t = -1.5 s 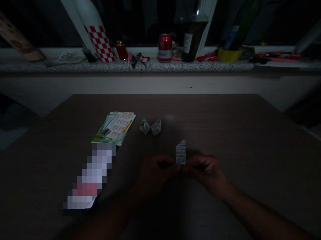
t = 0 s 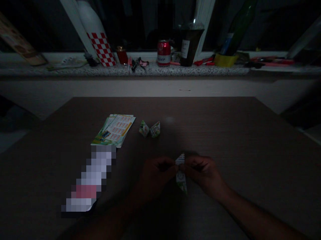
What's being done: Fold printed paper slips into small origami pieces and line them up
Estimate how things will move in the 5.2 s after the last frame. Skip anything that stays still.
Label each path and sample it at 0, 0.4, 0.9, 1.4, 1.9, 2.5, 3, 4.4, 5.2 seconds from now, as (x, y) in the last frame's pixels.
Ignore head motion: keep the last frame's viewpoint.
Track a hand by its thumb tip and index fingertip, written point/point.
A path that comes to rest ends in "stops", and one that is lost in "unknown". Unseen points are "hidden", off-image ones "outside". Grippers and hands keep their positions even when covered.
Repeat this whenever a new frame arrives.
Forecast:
small folded printed origami piece: (181, 174) (182, 179) (182, 183) (177, 164) (179, 156) (176, 160) (178, 161) (153, 145) (140, 129)
left hand: (178, 167)/(177, 170) (177, 166)/(177, 169) (179, 167)/(179, 170) (174, 159)/(174, 161) (177, 164)/(177, 159) (176, 164)/(173, 155) (178, 165)/(171, 164) (155, 150)/(152, 148) (136, 138)/(136, 130)
right hand: (180, 167)/(182, 171) (179, 167)/(180, 171) (181, 164)/(179, 166) (183, 163)/(185, 162) (184, 164)/(180, 162) (184, 165)/(181, 168) (184, 164)/(183, 169) (158, 156)/(155, 160) (146, 132)/(147, 134)

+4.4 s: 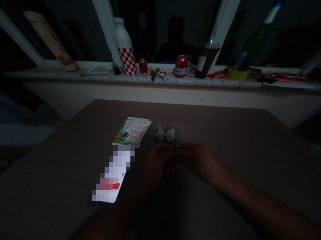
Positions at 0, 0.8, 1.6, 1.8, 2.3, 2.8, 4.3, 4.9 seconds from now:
small folded printed origami piece: (174, 147) (158, 132) hidden hidden hidden (163, 133) stops
green printed paper slip: (132, 132) (132, 132) (132, 132) (135, 130) (138, 130) (187, 150) (191, 169) (191, 170)
left hand: (176, 151)/(171, 150) (154, 140)/(154, 133) (140, 145)/(143, 142) (129, 141)/(133, 139) (128, 132)/(127, 123) (177, 159)/(179, 154) (178, 166)/(184, 159) (179, 166)/(185, 158)
right hand: (177, 158)/(174, 161) (162, 135)/(163, 137) (151, 133)/(150, 134) (141, 142)/(140, 142) (144, 135)/(144, 137) (190, 159)/(195, 157) (198, 170)/(193, 167) (195, 171)/(191, 168)

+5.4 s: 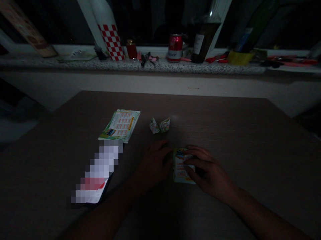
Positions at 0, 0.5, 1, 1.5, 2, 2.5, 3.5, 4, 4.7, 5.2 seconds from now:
left hand: (170, 160)/(173, 150) (170, 160)/(172, 152) (170, 160)/(173, 151) (170, 160)/(173, 151) (170, 160)/(173, 151) (170, 160)/(174, 151) (169, 160)/(170, 151) (169, 160)/(170, 151) (177, 168)/(186, 164) (178, 169)/(186, 166)
right hand: (187, 167)/(183, 165) (187, 168)/(183, 166) (187, 167)/(182, 165) (187, 167)/(182, 165) (186, 168)/(182, 165) (186, 168)/(182, 166) (186, 167)/(183, 166) (186, 168)/(182, 166) (187, 167)/(181, 164) (195, 165)/(192, 166)

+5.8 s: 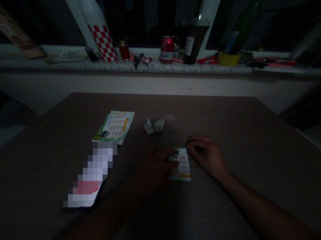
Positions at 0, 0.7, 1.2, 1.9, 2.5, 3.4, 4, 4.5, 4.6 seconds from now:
green printed paper slip: (180, 164) (180, 164) (181, 165) (181, 158) (182, 154) (182, 161) (181, 163) (181, 158) (181, 159)
left hand: (171, 168)/(180, 165) (170, 168)/(180, 165) (171, 168)/(180, 165) (169, 156)/(168, 148) (169, 156)/(167, 143) (180, 166)/(182, 168) (174, 158)/(175, 160) (160, 148)/(161, 149) (160, 151)/(161, 151)
right hand: (189, 147)/(187, 147) (191, 177)/(184, 150) (191, 176)/(185, 147) (191, 159)/(189, 154) (196, 161)/(195, 160) (188, 172)/(186, 173) (189, 173)/(187, 175) (195, 171)/(193, 176) (196, 169)/(195, 173)

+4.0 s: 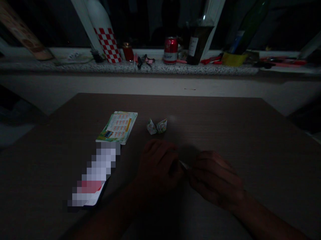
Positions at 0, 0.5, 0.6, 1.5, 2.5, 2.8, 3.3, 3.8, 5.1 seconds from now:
green printed paper slip: (184, 165) (183, 160) (184, 161) (188, 165) (189, 168) (191, 165) (182, 169) (186, 192) (180, 168)
left hand: (176, 160)/(177, 162) (163, 150)/(163, 151) (163, 152)/(164, 152) (184, 174)/(183, 178) (183, 180)/(184, 183) (178, 172)/(180, 174) (174, 153)/(172, 157) (185, 166)/(181, 171) (170, 152)/(170, 153)
right hand: (192, 175)/(190, 177) (198, 174)/(196, 178) (199, 172)/(198, 176) (195, 167)/(194, 168) (204, 161)/(206, 162) (209, 159)/(207, 158) (208, 157)/(206, 166) (194, 203)/(185, 179) (198, 173)/(192, 160)

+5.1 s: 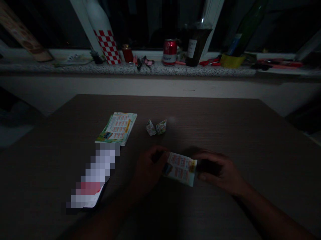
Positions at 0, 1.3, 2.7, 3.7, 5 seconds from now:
green printed paper slip: (180, 169) (181, 161) (179, 160) (183, 168) (180, 165)
left hand: (169, 153)/(169, 154) (173, 172)/(175, 169) (180, 179)/(180, 178) (180, 176)/(183, 156) (172, 156)/(171, 162)
right hand: (197, 174)/(191, 161) (188, 169)/(184, 167) (194, 153)/(190, 142) (184, 165)/(180, 152) (194, 157)/(191, 150)

